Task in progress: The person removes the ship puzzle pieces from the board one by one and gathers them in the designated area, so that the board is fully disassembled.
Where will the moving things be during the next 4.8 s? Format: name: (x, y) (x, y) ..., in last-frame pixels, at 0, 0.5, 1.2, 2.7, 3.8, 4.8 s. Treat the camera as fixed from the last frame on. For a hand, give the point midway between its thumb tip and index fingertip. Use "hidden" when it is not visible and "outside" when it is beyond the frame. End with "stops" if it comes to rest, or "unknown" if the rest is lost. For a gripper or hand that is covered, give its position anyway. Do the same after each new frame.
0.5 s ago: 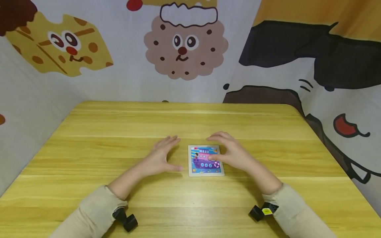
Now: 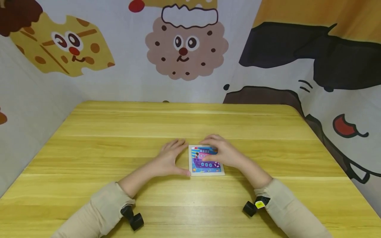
right hand: (201, 153) (197, 153) (194, 152) stops

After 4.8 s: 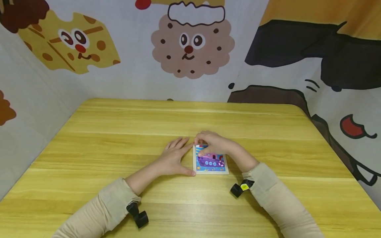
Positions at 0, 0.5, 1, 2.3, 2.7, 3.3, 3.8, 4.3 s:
striped puzzle piece with red and white corner: (199, 149) (199, 149) (199, 149) (201, 149) (202, 147) (215, 143) (229, 143) (232, 144)
right hand: (197, 152) (200, 149) (201, 151) (203, 148) (205, 145) (217, 141) (232, 140) (235, 142)

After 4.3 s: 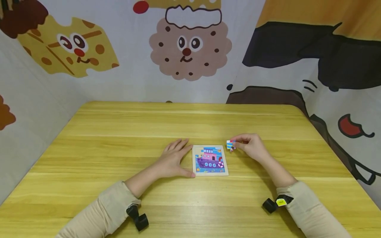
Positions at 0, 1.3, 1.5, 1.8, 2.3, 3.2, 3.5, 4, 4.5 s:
right hand: (234, 143) (233, 146) (233, 145) (231, 143) (219, 148) (206, 154) stops

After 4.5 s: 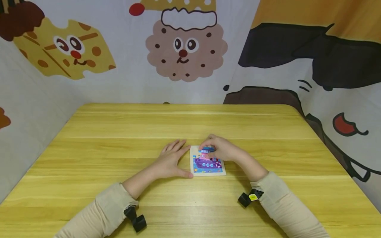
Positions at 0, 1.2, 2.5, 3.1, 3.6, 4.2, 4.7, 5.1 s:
puzzle piece with ship cabin windows: (205, 151) (205, 150) (223, 147) (237, 144) (241, 146) stops
right hand: (204, 153) (205, 151) (227, 145) (240, 141) stops

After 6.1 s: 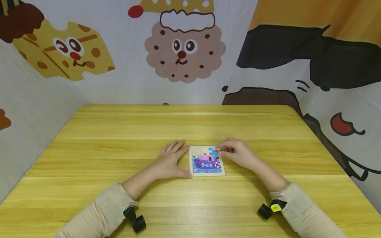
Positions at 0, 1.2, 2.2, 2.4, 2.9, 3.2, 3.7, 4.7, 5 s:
blue sky corner puzzle piece: (214, 152) (214, 152) (214, 152) (213, 152) (214, 151) (213, 150) (213, 149) (232, 148) (240, 147)
right hand: (219, 152) (213, 156) (212, 156) (213, 155) (213, 153) (213, 152) (213, 150) (233, 148) (241, 146)

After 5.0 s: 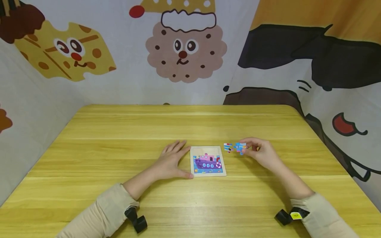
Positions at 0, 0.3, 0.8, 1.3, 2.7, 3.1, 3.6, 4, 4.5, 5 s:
blue sky corner puzzle piece: (241, 147) (251, 147) stops
right hand: (242, 147) (251, 145) (256, 145) (254, 145) (241, 146) (225, 151) (209, 156) (203, 158) (201, 161) (201, 163)

